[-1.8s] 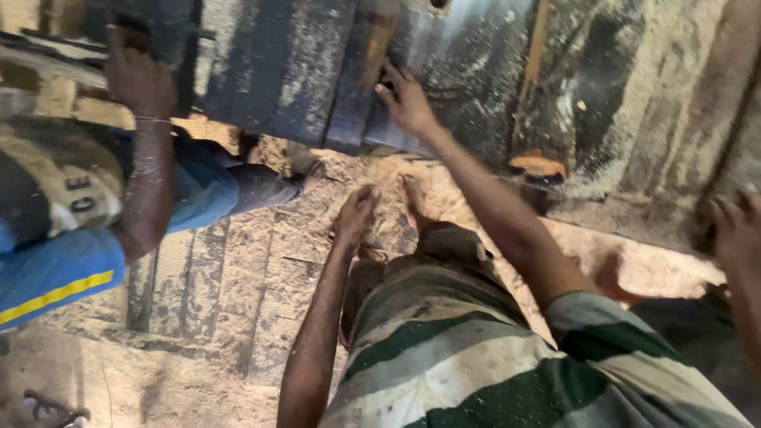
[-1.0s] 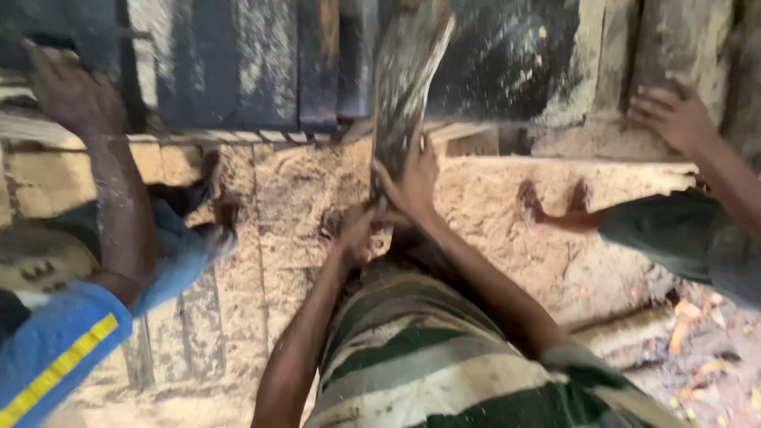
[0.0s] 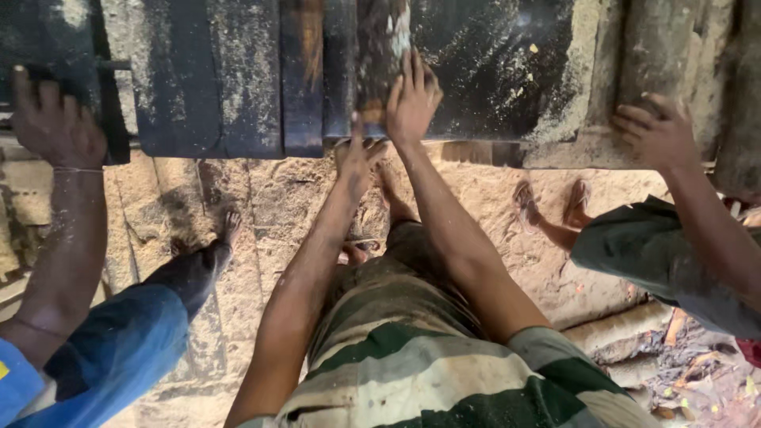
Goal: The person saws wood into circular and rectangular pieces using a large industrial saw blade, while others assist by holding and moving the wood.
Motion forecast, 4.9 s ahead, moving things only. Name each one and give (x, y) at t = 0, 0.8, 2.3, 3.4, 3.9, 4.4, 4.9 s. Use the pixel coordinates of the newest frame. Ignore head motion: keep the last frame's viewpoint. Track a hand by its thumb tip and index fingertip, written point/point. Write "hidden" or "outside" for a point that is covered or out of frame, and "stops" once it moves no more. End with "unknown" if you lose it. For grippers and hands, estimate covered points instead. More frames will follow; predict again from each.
dark split log with pale edge: (383, 59) (368, 6) (340, 143) (298, 96) (305, 65) (299, 12) hidden
left hand: (361, 138)/(364, 144) (276, 311)/(283, 341) (331, 256)/(332, 245) (281, 259)/(292, 271) (271, 295)/(275, 307) (278, 305)/(280, 307) (305, 303)/(304, 308)
right hand: (397, 81)/(407, 54) (394, 56)/(397, 2) (307, 218)/(359, 177) (336, 168)/(340, 135) (332, 110)/(344, 80) (348, 70)/(351, 45) (499, 201)/(514, 180)

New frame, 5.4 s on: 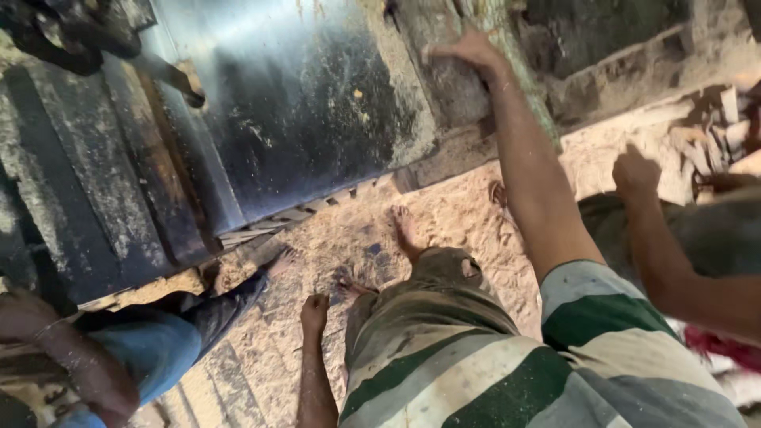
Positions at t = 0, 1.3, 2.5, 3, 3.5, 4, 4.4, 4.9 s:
grey-brown log with branch stub: (442, 59) (307, 221) (282, 133) (304, 122) (258, 43) (273, 58) (279, 31) outside
left hand: (329, 288)/(326, 293) (391, 322)/(382, 297) (360, 221)/(352, 207) (345, 174)/(323, 148) (301, 95)/(286, 106) (292, 123)/(289, 131) (319, 311)/(330, 315) (327, 325)/(324, 329)
right hand: (429, 53)/(460, 17) (356, 319)/(366, 253) (324, 212)/(332, 148) (301, 146)/(317, 83) (288, 87)/(294, 51) (282, 14)/(287, 10) outside (364, 45)/(361, 38)

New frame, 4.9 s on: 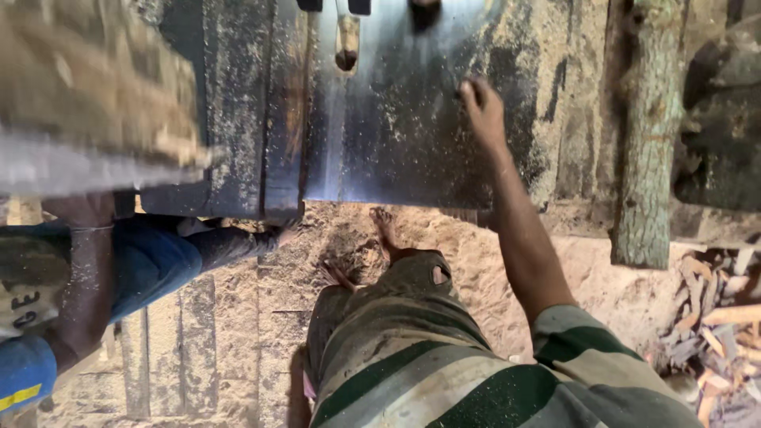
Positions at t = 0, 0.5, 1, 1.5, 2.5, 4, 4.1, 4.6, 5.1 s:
grey-brown log with branch stub: (424, 10) (473, 140) (369, 243) (366, 199) (364, 121) (395, 141) (395, 168) (335, 264) (323, 232)
left hand: (305, 319)/(299, 322) (314, 297)/(307, 287) (385, 364)/(356, 304) (384, 314)/(344, 262) (380, 193)/(336, 154) (347, 328)/(341, 312) (348, 329)/(341, 306) (313, 376)/(307, 343) (296, 357)/(301, 321)
right hand: (467, 87)/(465, 78) (448, 139)/(508, 103) (373, 303)/(403, 267) (380, 245)/(398, 222) (378, 129)/(395, 105) (409, 153)/(446, 115) (379, 164)/(425, 121) (314, 297)/(362, 267) (305, 265)/(346, 237)

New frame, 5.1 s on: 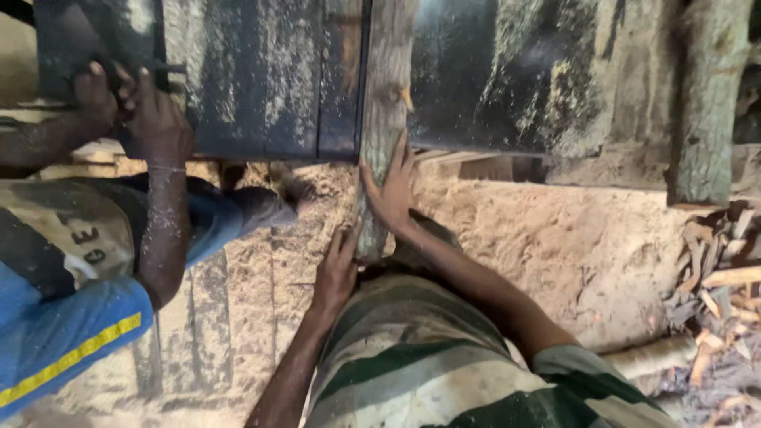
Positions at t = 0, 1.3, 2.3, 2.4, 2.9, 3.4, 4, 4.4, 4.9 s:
grey-brown log with branch stub: (385, 119) (373, 111) (387, 25) (391, 14) outside hidden hidden hidden hidden
long greenish lichen-covered log: (710, 101) (710, 101) (710, 101) (710, 101) (710, 101) (710, 101) (737, 109) (665, 88) (595, 111)
left hand: (349, 259)/(358, 218) (356, 248)/(354, 209) (366, 125)/(364, 96) (366, 103)/(367, 76) (370, 35)/outside (411, 195)/(411, 183) (451, 224)/(448, 215) (648, 208)/(625, 188) (581, 206)/(565, 195)
right hand: (361, 162)/(407, 130) (355, 146)/(400, 111) (360, 73)/(410, 56) (363, 56)/(414, 37) (438, 128)/(457, 85) (510, 223)/(524, 208) outside/(701, 167) (590, 203)/(624, 185) (595, 192)/(586, 176)

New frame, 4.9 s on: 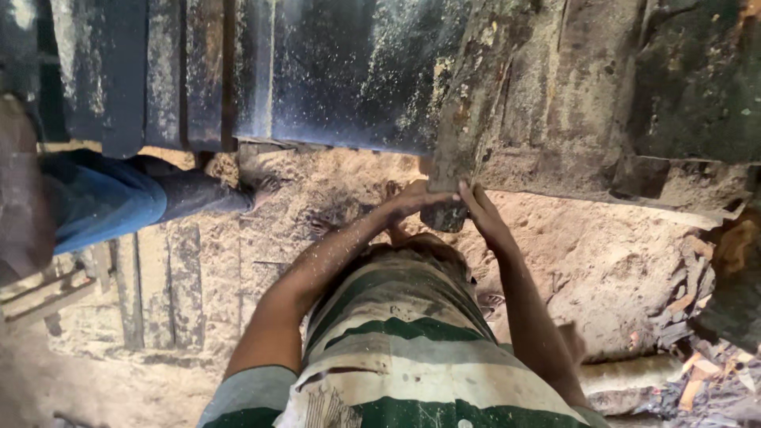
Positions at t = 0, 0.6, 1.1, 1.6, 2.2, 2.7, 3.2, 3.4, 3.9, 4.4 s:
long greenish lichen-covered log: (470, 107) (432, 82) (396, 151) (353, 208) (345, 185) (337, 131) (336, 15) outside outside outside
left hand: (452, 201)/(453, 193) (423, 169)/(422, 163) (396, 290)/(377, 257) (378, 331)/(353, 284) (373, 292)/(369, 265) (365, 255)/(361, 232) (365, 147)/(363, 133) (375, 95)/(360, 80) (384, 2)/outside (343, 19)/(337, 17)
right hand: (464, 187)/(468, 174) (415, 144)/(444, 136) (369, 253)/(406, 223) (345, 296)/(384, 264) (342, 261)/(382, 225) (329, 220)/(360, 192) (333, 108)/(365, 93) (335, 50)/(354, 46) outside outside

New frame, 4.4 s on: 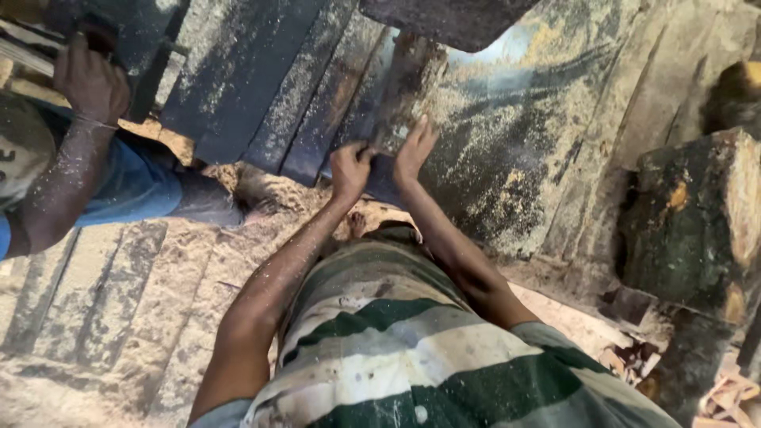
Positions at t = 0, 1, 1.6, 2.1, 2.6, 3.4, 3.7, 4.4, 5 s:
long greenish lichen-covered log: (407, 89) hidden (463, 145) (476, 187) (378, 272) (376, 218) (411, 164) (443, 77) (444, 47)
left hand: (374, 151)/(368, 146) (253, 368)/(248, 377) (255, 343)/(252, 329) (297, 317)/(292, 301) (346, 397)/(329, 349) (354, 328)/(332, 281) (383, 280)/(355, 224) (440, 137)/(401, 98) (403, 167)/(388, 159)
right hand: (422, 123)/(427, 116) (462, 157)/(473, 142) (489, 216)/(493, 203) (455, 168)/(511, 156) (341, 345)/(387, 310) (345, 272)/(392, 245) (375, 219)/(425, 197) (441, 83)/(466, 71) (459, 82)/(463, 73)

